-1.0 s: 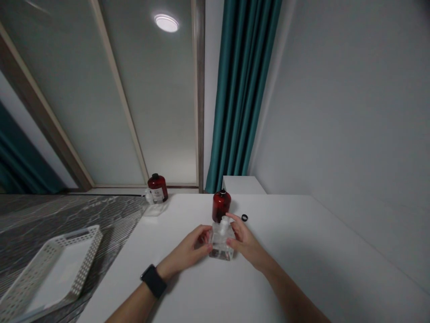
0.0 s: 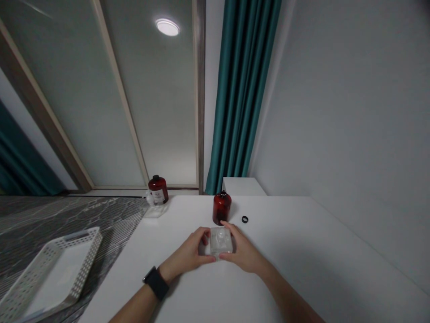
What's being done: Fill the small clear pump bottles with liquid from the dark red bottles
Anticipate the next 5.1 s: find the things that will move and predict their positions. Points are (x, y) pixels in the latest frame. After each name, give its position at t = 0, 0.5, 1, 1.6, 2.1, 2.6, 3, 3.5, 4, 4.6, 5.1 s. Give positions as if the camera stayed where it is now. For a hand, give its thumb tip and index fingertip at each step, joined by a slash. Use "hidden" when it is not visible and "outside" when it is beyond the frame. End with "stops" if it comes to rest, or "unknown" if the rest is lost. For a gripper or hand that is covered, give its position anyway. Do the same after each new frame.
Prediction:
small clear square pump bottle: (221, 241) (235, 228) (259, 210) stops
dark red bottle with white label: (222, 208) (222, 208) (222, 208) (222, 208) (222, 208) (222, 209) (222, 212) (224, 221) (223, 229) stops
small black screw cap: (245, 219) (245, 219) (245, 219) (245, 219) (245, 219) (245, 219) (245, 219) (245, 219) (244, 221) (247, 213) (235, 208)
left hand: (214, 260)/(213, 235) (215, 251)/(215, 232) (215, 249)/(217, 234) (215, 249)/(217, 234) (210, 231)/(212, 228) (226, 199)/(220, 191) (225, 206)/(223, 193) (224, 210)/(226, 205) (228, 225)/(225, 210) (226, 225)/(224, 210) (219, 220)/(218, 211)
right hand: (222, 257)/(220, 223) (235, 239)/(234, 215) (256, 212)/(264, 200) (258, 210)/(268, 197) (234, 228)/(229, 211) (242, 223)/(237, 212) (243, 224)/(237, 214) (245, 225)/(237, 216) (246, 226)/(238, 216) (247, 216)/(245, 211) (238, 211)/(239, 209)

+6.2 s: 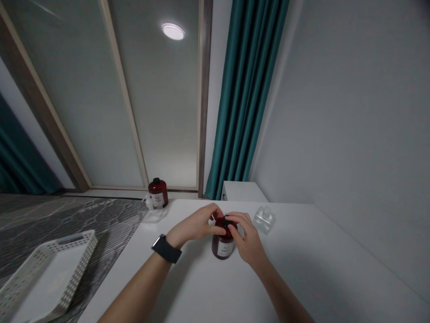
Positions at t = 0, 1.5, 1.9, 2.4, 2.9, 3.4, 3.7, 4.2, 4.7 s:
left hand: (226, 232)/(223, 221) (225, 232)/(222, 221) (226, 231)/(222, 222) (225, 231)/(222, 221) (225, 232)/(222, 222) (225, 231)/(222, 222) (226, 231)/(222, 222) (231, 221)/(224, 223) (227, 224)/(224, 222)
right hand: (231, 224)/(224, 220) (232, 228)/(228, 221) (232, 229)/(228, 218) (232, 230)/(227, 217) (232, 229)/(229, 216) (232, 231)/(231, 216) (232, 230)/(231, 216) (228, 233)/(233, 211) (226, 236)/(232, 209)

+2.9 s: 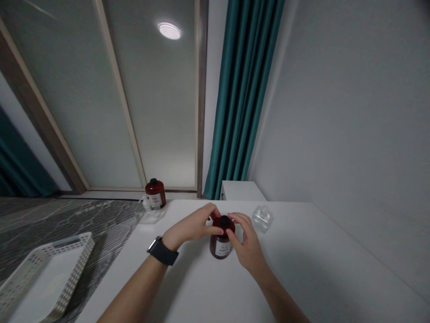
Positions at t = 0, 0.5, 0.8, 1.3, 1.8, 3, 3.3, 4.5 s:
dark red bottle with white label: (222, 238) (222, 238) (222, 238) (222, 238) (222, 239) (221, 240) (221, 240) (204, 215)
small black screw cap: (224, 221) (225, 221) (225, 221) (224, 219) (224, 221) (224, 222) (224, 222) (205, 200)
left hand: (223, 231)/(219, 222) (223, 231)/(220, 222) (224, 231)/(220, 222) (229, 221)/(222, 223) (225, 223)/(222, 222) (228, 225)/(221, 222) (227, 225)/(220, 224) (207, 202)/(204, 200)
right hand: (230, 229)/(227, 216) (230, 230)/(228, 215) (230, 230)/(229, 215) (226, 232)/(231, 210) (223, 236)/(230, 209) (225, 238)/(227, 210) (225, 237)/(227, 209) (229, 229)/(228, 217)

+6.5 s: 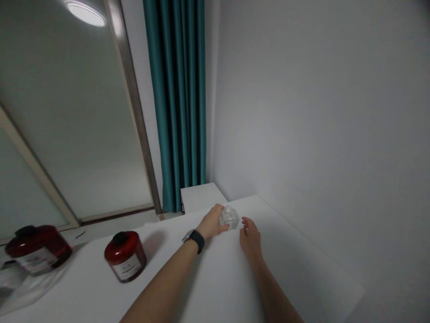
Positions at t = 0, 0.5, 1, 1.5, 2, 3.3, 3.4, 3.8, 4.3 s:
small clear square pump bottle: (228, 218) (230, 208) (231, 206) stops
left hand: (227, 226)/(227, 212) (229, 220)/(225, 201) (228, 218)/(225, 199) (229, 213)/(224, 203) (227, 213)/(224, 201) (226, 220)/(219, 202) (226, 223)/(221, 206) (215, 232)/(217, 230) (182, 213)/(184, 214)
right hand: (245, 229)/(242, 218) (243, 228)/(240, 219) (241, 228)/(240, 219) (241, 229)/(240, 219) (241, 229)/(240, 219) (240, 229)/(238, 220) (240, 229)/(239, 220) (237, 230)/(234, 221) (207, 219)/(203, 212)

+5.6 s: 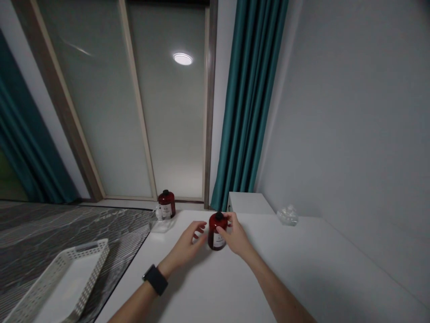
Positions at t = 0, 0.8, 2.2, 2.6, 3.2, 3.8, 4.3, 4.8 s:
dark red bottle with white label: (218, 231) (222, 211) stops
small black screw cap: (219, 216) (223, 198) stops
dark red bottle with white label: (167, 204) (167, 204) (169, 205) (184, 215) (220, 244) (227, 254) (227, 263) (226, 261)
small clear square pump bottle: (162, 222) (162, 222) (157, 220) (157, 223) (196, 232) (202, 233) stops
left hand: (206, 233)/(208, 225) (196, 253)/(202, 250) (163, 225)/(152, 219) (165, 226)/(156, 219) (197, 242)/(194, 227) (196, 239)/(191, 222) (210, 245)/(216, 243) (229, 245)/(235, 239)
right hand: (219, 226)/(221, 215) (227, 208)/(229, 195) (164, 203)/(169, 193) (179, 211)/(183, 198) (220, 245)/(221, 223) (227, 254)/(229, 231) (225, 262)/(228, 237) (224, 264)/(227, 236)

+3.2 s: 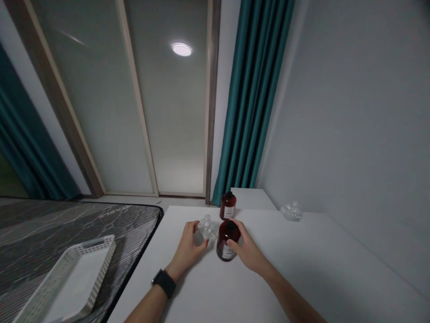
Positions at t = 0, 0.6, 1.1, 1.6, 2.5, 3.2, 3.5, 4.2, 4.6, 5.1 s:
dark red bottle with white label: (228, 240) (238, 249) (238, 257) stops
left hand: (206, 238)/(202, 224) (205, 236)/(198, 219) (222, 242)/(226, 239) (240, 241)/(246, 236) (237, 240)/(240, 237) (237, 250)/(230, 230) (238, 250)/(235, 233) (239, 249)/(237, 234) (239, 248)/(237, 234) (213, 238)/(212, 229)
right hand: (229, 241)/(230, 220) (238, 250)/(238, 227) (236, 258)/(237, 234) (235, 260)/(237, 233) (236, 258)/(238, 229) (251, 247)/(244, 234) (251, 247)/(244, 236) (249, 247)/(241, 235) (247, 249)/(243, 230) (237, 255)/(242, 228)

